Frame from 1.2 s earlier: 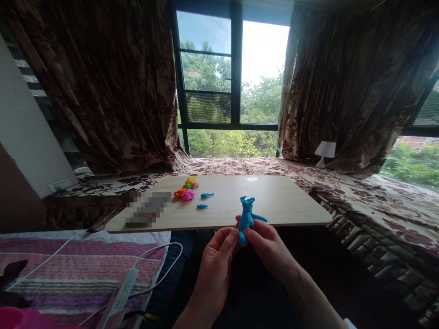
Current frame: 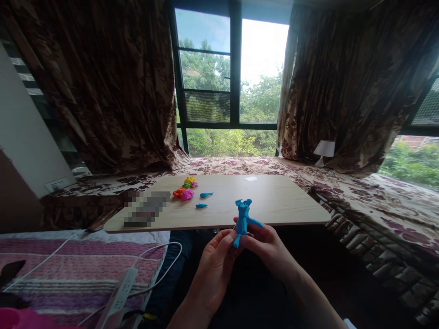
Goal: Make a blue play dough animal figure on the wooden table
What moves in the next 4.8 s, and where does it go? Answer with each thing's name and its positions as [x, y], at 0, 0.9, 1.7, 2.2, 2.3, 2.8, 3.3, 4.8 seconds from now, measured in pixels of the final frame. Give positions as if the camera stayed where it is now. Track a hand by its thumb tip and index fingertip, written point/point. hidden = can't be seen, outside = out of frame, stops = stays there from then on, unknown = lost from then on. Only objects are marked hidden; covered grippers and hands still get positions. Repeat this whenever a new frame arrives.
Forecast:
blue play dough animal figure: [242, 222] [244, 218] [246, 196] [246, 196] [245, 196] [247, 202] stops
small blue play dough leg piece: [201, 206] [201, 206] [201, 206] [201, 206] [201, 206] [202, 203] [230, 212] [239, 219]
left hand: [235, 232]/[240, 231] [236, 234]/[240, 229] [229, 234]/[232, 228] [222, 231]/[226, 226] [213, 222]/[215, 218] [203, 206]/[204, 203] [232, 213]/[234, 211] [233, 216]/[236, 221]
right hand: [244, 238]/[236, 218] [246, 229]/[237, 220] [251, 200]/[248, 195] [250, 197]/[247, 199] [250, 197]/[247, 199] [251, 198]/[250, 195] [233, 218]/[224, 207] [236, 220]/[231, 220]

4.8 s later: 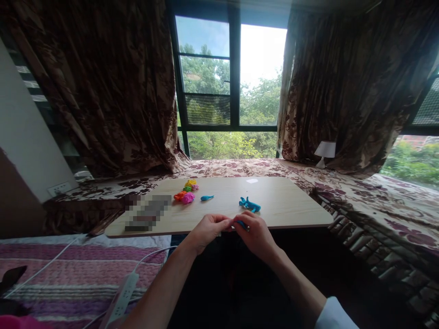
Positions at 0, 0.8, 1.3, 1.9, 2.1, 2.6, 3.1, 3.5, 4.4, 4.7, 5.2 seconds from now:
small blue play dough leg piece: [240, 223] [260, 217] [270, 204] [259, 220] [253, 227] [240, 232] [275, 207] hidden hidden hidden hidden
left hand: [234, 220]/[237, 225] [212, 196]/[209, 190] [212, 197]/[209, 192] [233, 215]/[236, 212] [247, 228]/[254, 226] [239, 227]/[245, 228] [217, 212]/[220, 213] [215, 221]/[219, 215] stops
right hand: [237, 224]/[232, 224] [263, 217]/[261, 217] [272, 205]/[269, 203] [270, 208]/[267, 209] [257, 223]/[256, 223] [246, 234]/[239, 229] [277, 209]/[272, 210] [274, 214]/[268, 211] [280, 227]/[278, 215] [275, 216]/[271, 210] [275, 219]/[273, 211]

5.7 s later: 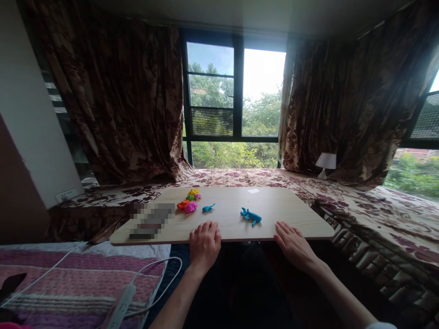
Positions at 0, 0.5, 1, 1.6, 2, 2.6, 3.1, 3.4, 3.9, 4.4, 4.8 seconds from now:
blue play dough animal figure: [251, 217] [251, 217] [251, 217] [251, 217] [251, 217] [245, 214] [234, 220] [229, 224] [226, 229] stops
small blue play dough leg piece: hidden hidden [284, 225] [254, 239] [242, 247] [235, 243] [235, 242] [236, 241] [235, 240] [234, 242] [233, 244]
left hand: [218, 231]/[221, 224] [219, 231]/[221, 224] [220, 230]/[222, 224] [247, 240]/[249, 235] [240, 244]/[242, 241] [237, 245]/[235, 241] [235, 248]/[233, 240] [234, 245]/[234, 238] [232, 244]/[234, 240] stops
right hand: [277, 236]/[276, 226] [280, 244]/[278, 230] [291, 221]/[287, 218] [260, 245]/[259, 241] [264, 210]/[264, 217] [253, 217]/[254, 215] [249, 231]/[249, 222] [245, 237]/[244, 228] [243, 241]/[239, 232] stops

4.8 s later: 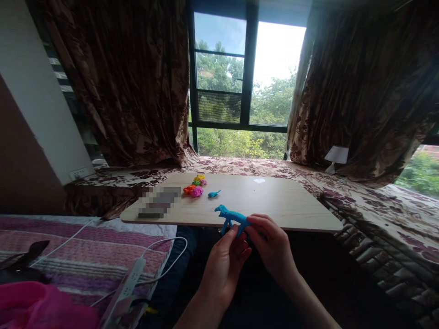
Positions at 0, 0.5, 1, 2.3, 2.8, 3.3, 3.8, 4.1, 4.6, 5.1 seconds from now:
blue play dough animal figure: [233, 216] [234, 216] [238, 213] [239, 217] [236, 217] [238, 218] [242, 218] [241, 217] [234, 219] [241, 222]
left hand: [237, 229]/[239, 227] [238, 231]/[240, 229] [234, 229]/[244, 230] [239, 228]/[241, 221] [242, 228]/[243, 223] [241, 232]/[242, 224] [242, 233]/[242, 223] [244, 232]/[244, 222] [240, 229]/[242, 229] [238, 228]/[246, 235]
right hand: [251, 230]/[248, 221] [250, 231]/[246, 223] [255, 224]/[253, 216] [257, 224]/[250, 225] [254, 225]/[245, 232] [252, 238]/[249, 234] [254, 237]/[251, 241] [254, 239]/[250, 236] [259, 239]/[260, 224] [254, 235]/[248, 226]

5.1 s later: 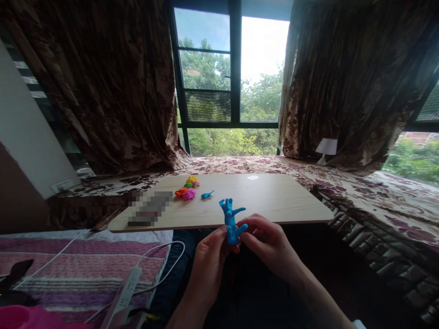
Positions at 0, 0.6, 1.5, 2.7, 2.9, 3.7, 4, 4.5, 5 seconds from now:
blue play dough animal figure: [230, 222] [233, 219] [234, 218] [248, 223] [241, 220] [238, 218] [237, 216] [241, 217] [247, 221]
left hand: [228, 229]/[237, 234] [228, 228]/[235, 225] [236, 235]/[240, 227] [243, 242]/[240, 220] [242, 237]/[241, 222] [242, 233]/[241, 226] [240, 233]/[240, 225] [244, 236]/[236, 224] [241, 233]/[237, 227]
right hand: [244, 235]/[238, 226] [243, 235]/[238, 230] [244, 234]/[244, 231] [247, 237]/[250, 232] [251, 229]/[249, 232] [248, 231]/[246, 230] [247, 238]/[246, 229] [255, 229]/[247, 221] [251, 232]/[241, 223]

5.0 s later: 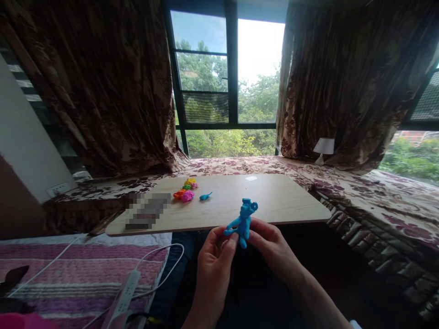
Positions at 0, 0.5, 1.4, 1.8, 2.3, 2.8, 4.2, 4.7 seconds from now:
left hand: [238, 234]/[234, 228] [236, 236]/[232, 230] [239, 243]/[241, 234] [237, 240]/[236, 231] [239, 237]/[236, 226] [240, 239]/[240, 232] [230, 234]/[238, 227] [230, 235]/[234, 231]
right hand: [248, 233]/[238, 225] [248, 234]/[238, 227] [249, 229]/[240, 233] [249, 228]/[240, 230] [251, 228]/[241, 227] [251, 228]/[241, 227] [248, 229]/[238, 224] [252, 233]/[248, 222]

